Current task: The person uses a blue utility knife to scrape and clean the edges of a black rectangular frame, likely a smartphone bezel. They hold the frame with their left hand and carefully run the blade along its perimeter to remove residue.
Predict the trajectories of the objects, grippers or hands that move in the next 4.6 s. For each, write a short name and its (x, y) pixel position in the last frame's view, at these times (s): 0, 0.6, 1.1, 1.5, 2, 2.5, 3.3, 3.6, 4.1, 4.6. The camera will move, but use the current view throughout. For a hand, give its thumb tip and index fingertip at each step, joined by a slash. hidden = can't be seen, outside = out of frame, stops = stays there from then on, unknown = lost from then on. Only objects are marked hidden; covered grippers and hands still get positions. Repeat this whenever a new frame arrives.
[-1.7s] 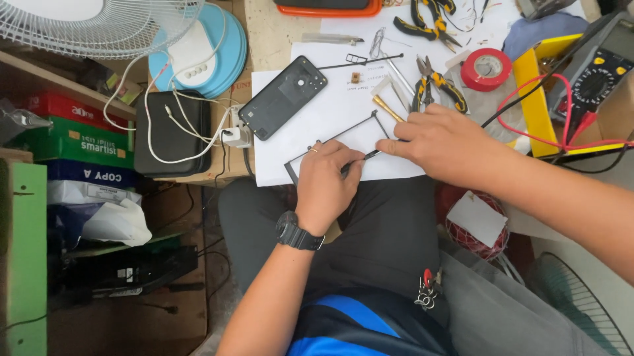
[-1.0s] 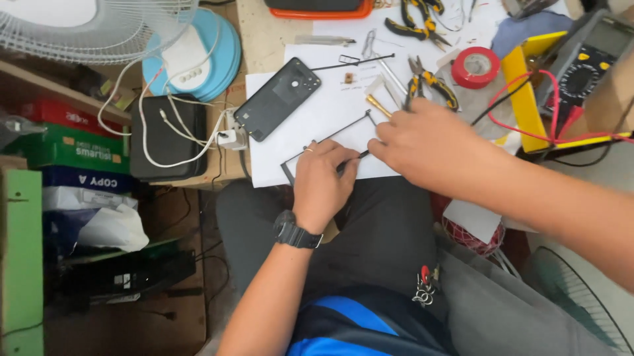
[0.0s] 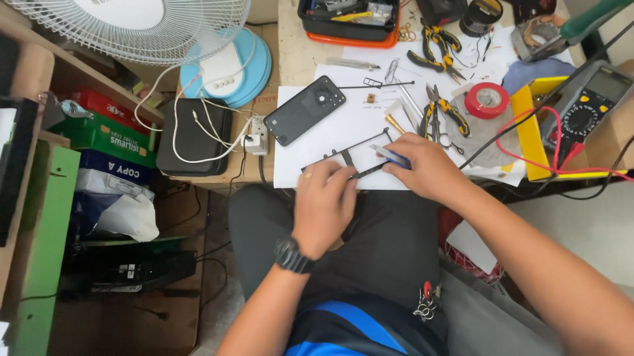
black rectangular phone frame: (348, 159) (355, 155) (345, 107) (359, 95) (351, 106) stops
blue utility knife: (394, 157) (402, 153) (408, 141) (399, 142) (393, 169) (392, 170) (391, 169) (391, 168) (393, 167) (395, 162)
left hand: (350, 180)/(353, 170) (300, 199)/(299, 176) (330, 154)/(323, 140) (359, 96)/(364, 87) (352, 103)/(357, 99) (360, 116)/(357, 107) (358, 112)/(356, 105) (358, 114)/(357, 107) (364, 113)/(362, 107) (366, 116)/(361, 113)
right hand: (385, 165)/(382, 151) (391, 159)/(390, 153) (384, 135)/(381, 135) (377, 139)/(377, 135) (392, 159)/(385, 146) (386, 162)/(379, 149) (383, 159)/(378, 146) (382, 159)/(377, 146) (386, 156)/(380, 146) (391, 156)/(384, 147)

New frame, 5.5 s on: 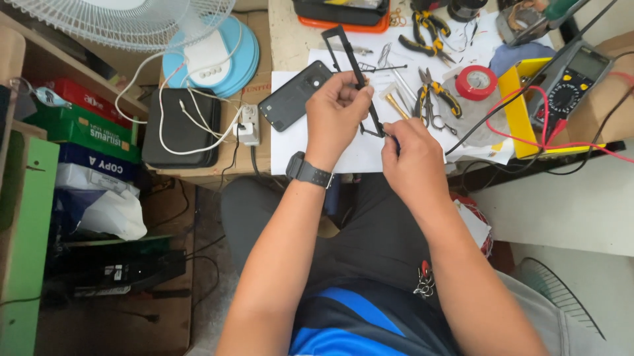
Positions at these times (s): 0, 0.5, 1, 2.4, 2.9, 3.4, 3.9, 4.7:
black rectangular phone frame: (354, 82) (354, 83) (351, 85) (352, 85) (349, 88) (349, 82) (338, 102) (331, 121)
blue utility knife: (396, 146) (396, 144) (393, 145) (396, 144) (393, 144) (395, 144) (409, 129) (405, 135)
left hand: (365, 90)/(361, 81) (363, 95)/(363, 82) (360, 96)/(358, 84) (366, 98)/(361, 86) (362, 98)/(358, 87) (358, 91)/(354, 80) (341, 101)/(340, 92) (339, 126)/(327, 121)
right hand: (390, 138)/(385, 129) (389, 133)/(385, 122) (384, 131)/(381, 122) (387, 131)/(382, 124) (387, 134)/(383, 128) (388, 135)/(385, 127) (410, 152)/(409, 113) (410, 138)/(406, 109)

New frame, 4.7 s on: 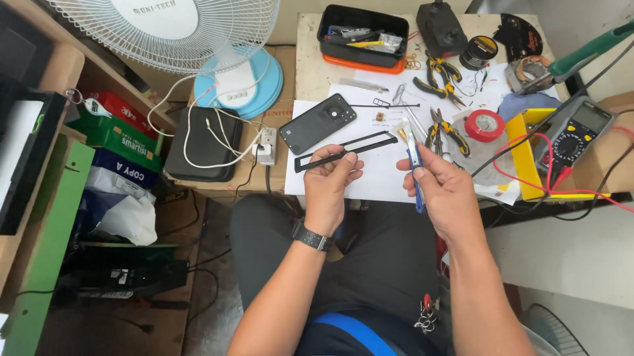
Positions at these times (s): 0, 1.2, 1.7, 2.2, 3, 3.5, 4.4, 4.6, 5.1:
blue utility knife: (415, 170) (455, 177) (405, 191) (415, 187) (406, 183) (404, 183) (405, 185) (402, 187) (399, 200)
left hand: (353, 156)/(342, 150) (336, 130)/(354, 140) (340, 132)/(355, 147) (351, 133)/(356, 143) stops
right hand: (419, 173)/(417, 146) (435, 189)/(438, 148) (386, 179)/(395, 168) (388, 169)/(390, 158) (382, 165)/(382, 158) (381, 166)/(380, 157) (383, 170)/(379, 163) (382, 173)/(380, 166) (379, 180)/(378, 174)

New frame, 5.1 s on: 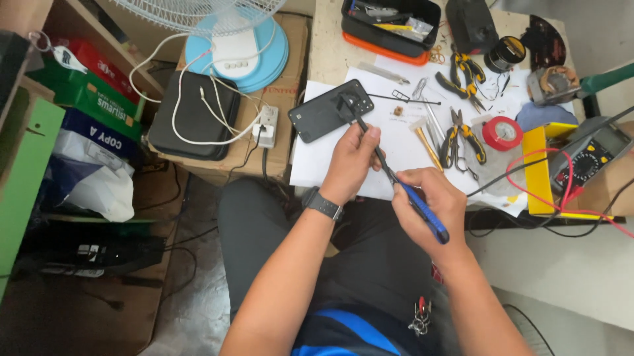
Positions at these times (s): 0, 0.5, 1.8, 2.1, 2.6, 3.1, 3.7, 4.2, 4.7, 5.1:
black rectangular phone frame: (369, 138) (372, 140) (395, 125) (397, 131) stops
blue utility knife: (421, 208) (428, 201) (453, 192) (444, 197) (443, 188) (443, 187) (445, 185) (443, 191) (446, 203) (454, 190)
left hand: (373, 128)/(376, 139) (360, 113)/(381, 136) (391, 97)/(402, 126) (397, 108)/(398, 131) stops
right hand: (400, 184)/(401, 177) (408, 176)/(409, 171) (429, 167)/(433, 161) (428, 172)/(431, 167) (426, 167)/(429, 159) (424, 166)/(427, 158) (427, 166)/(426, 160) (427, 170)/(425, 164) (431, 179)/(431, 173) (432, 165)/(435, 161)

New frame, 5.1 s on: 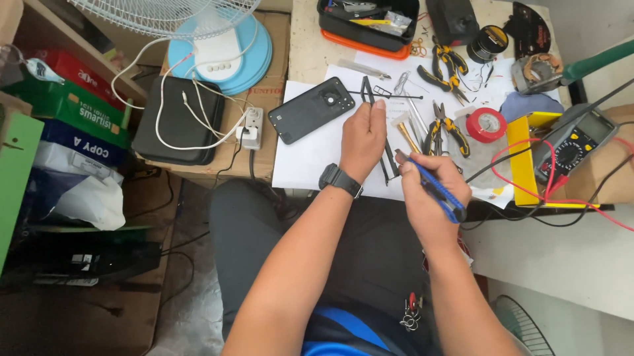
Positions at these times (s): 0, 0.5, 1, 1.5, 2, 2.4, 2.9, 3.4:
blue utility knife: (432, 187) (427, 185) (427, 183) (425, 181) (419, 191) (419, 201) (426, 196) (423, 193)
right hand: (410, 162)/(412, 158) (405, 164)/(408, 158) (404, 162)/(407, 157) (405, 163)/(404, 157) (404, 171)/(404, 166) (404, 176)/(404, 173) (409, 170)/(412, 165) (403, 168)/(406, 162)

